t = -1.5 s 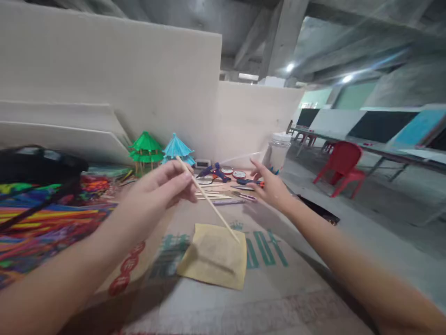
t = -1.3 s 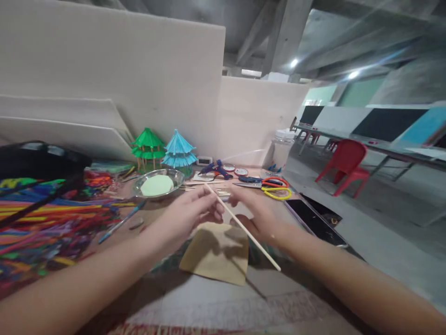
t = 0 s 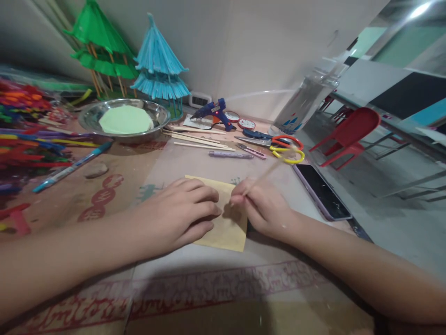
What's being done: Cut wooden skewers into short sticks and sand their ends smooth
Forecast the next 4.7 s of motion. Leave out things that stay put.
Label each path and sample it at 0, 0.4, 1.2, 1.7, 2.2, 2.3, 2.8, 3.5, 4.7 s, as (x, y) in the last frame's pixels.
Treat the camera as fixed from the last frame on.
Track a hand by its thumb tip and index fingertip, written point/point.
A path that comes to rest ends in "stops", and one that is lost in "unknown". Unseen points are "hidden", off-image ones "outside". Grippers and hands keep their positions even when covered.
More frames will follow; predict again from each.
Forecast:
wooden skewer: (263, 176) (272, 195) (265, 200) (255, 172) (260, 183) (258, 174) (264, 184) (259, 171) (273, 156)
yellow sandpaper sheet: (220, 216) (218, 214) (219, 215) (221, 213) (218, 213) (218, 213) (219, 212) (219, 212) (214, 175)
left hand: (214, 223)/(218, 218) (213, 222)/(217, 218) (212, 222)/(217, 220) (214, 221)/(219, 217) (214, 221)/(215, 218) (214, 221)/(216, 216) (214, 221)/(216, 217) (214, 220)/(217, 216) (198, 195)/(206, 195)
right hand: (231, 202)/(229, 210) (229, 208)/(228, 217) (230, 208)/(228, 218) (231, 202)/(229, 212) (229, 206)/(226, 216) (230, 204)/(227, 213) (228, 203)/(226, 211) (231, 200)/(228, 210) (267, 148)/(261, 162)

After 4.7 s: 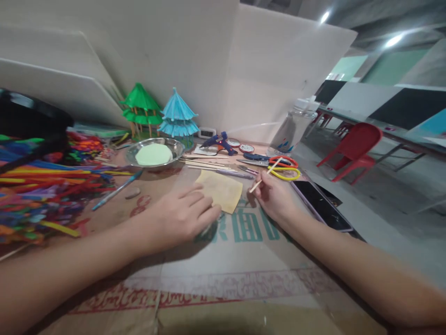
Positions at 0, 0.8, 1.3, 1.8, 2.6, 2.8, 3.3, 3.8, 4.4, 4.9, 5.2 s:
wooden skewer: (266, 175) (263, 173) (262, 174) (258, 179) (273, 172) (275, 171) (276, 169) (286, 171) (271, 197) (246, 196) (237, 202)
yellow sandpaper sheet: (219, 192) (212, 181) (189, 167) (160, 149) (145, 158) stops
left hand: (207, 207)/(213, 209) (191, 190)/(197, 190) unknown
right hand: (260, 170)/(257, 181) (256, 171)/(254, 183) (256, 171)/(253, 183) (252, 176)/(253, 191) (269, 163)/(265, 178) (272, 164)/(266, 178) (270, 164)/(262, 177) (261, 167)/(255, 174) (257, 176)/(243, 177) (234, 199)/(231, 203) (231, 195)/(229, 198)

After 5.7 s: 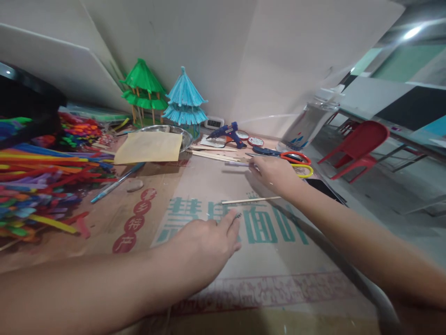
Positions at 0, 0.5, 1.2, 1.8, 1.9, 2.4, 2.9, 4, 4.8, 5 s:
wooden skewer: (252, 199) (245, 200) (238, 202) (245, 192) (242, 192) (245, 191) (252, 181) (254, 180) (263, 184) (263, 184)
purple pen: (240, 165) (263, 207) (259, 210) (259, 202) (255, 201) (255, 200) (263, 191) (263, 190) (280, 176) (280, 178)
small clear ruler: (230, 217) (230, 216) (230, 220) outside outside outside hidden hidden hidden hidden
left hand: (233, 244)/(236, 223) (217, 242)/(238, 220) (220, 240)/(231, 230) (242, 292)/(259, 243) (263, 325)/(289, 284) (273, 265)/(282, 249) (228, 198)/(223, 174) unknown
right hand: (253, 169)/(251, 168) (241, 200)/(235, 198) (240, 203)/(233, 205) (246, 191)/(242, 194) (245, 190)/(240, 193) (246, 190)/(242, 190) (258, 182)/(252, 184) (256, 181)/(252, 180) (269, 167)/(267, 173) (266, 168)/(265, 174)

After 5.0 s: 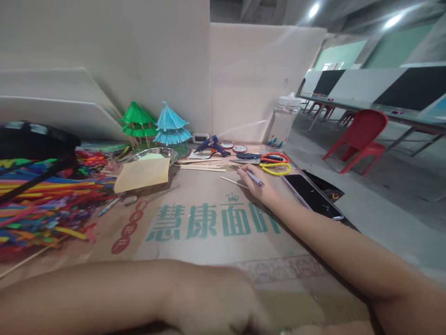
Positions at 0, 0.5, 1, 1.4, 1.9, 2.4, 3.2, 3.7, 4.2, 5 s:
wooden skewer: (238, 184) (238, 184) (232, 179) (231, 183) (231, 183) (231, 183) (219, 205) (214, 206) (209, 205) (209, 205)
purple pen: (253, 177) (253, 174) (241, 186) (243, 188) (242, 188) (243, 189) (235, 210) (230, 209) stops
small clear ruler: hidden hidden hidden hidden (226, 206) (228, 214) (211, 217) (208, 215) stops
left hand: outside (297, 280)/(290, 242) (170, 199)/(181, 192) (208, 230)/(219, 227) (214, 226)/(228, 221) (221, 232)/(230, 229) (199, 238)/(216, 229) (198, 234)/(212, 218) (203, 236)/(213, 222) (202, 234)/(213, 223)
right hand: (238, 170)/(240, 175) (240, 168)/(241, 174) (230, 184)/(230, 179) (233, 182)/(232, 185) (233, 183)/(232, 184) (233, 183)/(232, 185) (217, 204)/(216, 208) (217, 205)/(212, 207) (214, 205)/(209, 207) (214, 204)/(209, 208)

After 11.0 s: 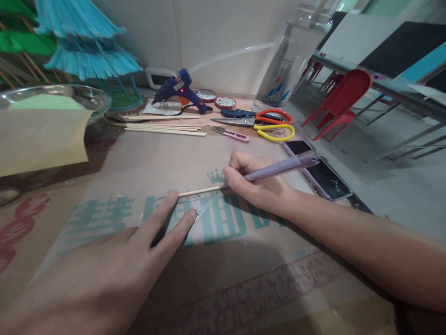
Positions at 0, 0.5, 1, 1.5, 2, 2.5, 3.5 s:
wooden skewer: hidden (220, 187) (222, 186) (228, 178) outside hidden hidden
purple pen: (275, 168) (274, 166) (261, 171) (223, 142) (226, 146) hidden hidden
small clear ruler: hidden (204, 202) (215, 231) (215, 231) hidden hidden hidden
right hand: (221, 171)/(240, 181) (221, 168)/(237, 178) (221, 169)/(222, 179) (241, 137)/(243, 132) (231, 120)/(234, 115) (219, 123)/(215, 129) (99, 113)/(130, 150)

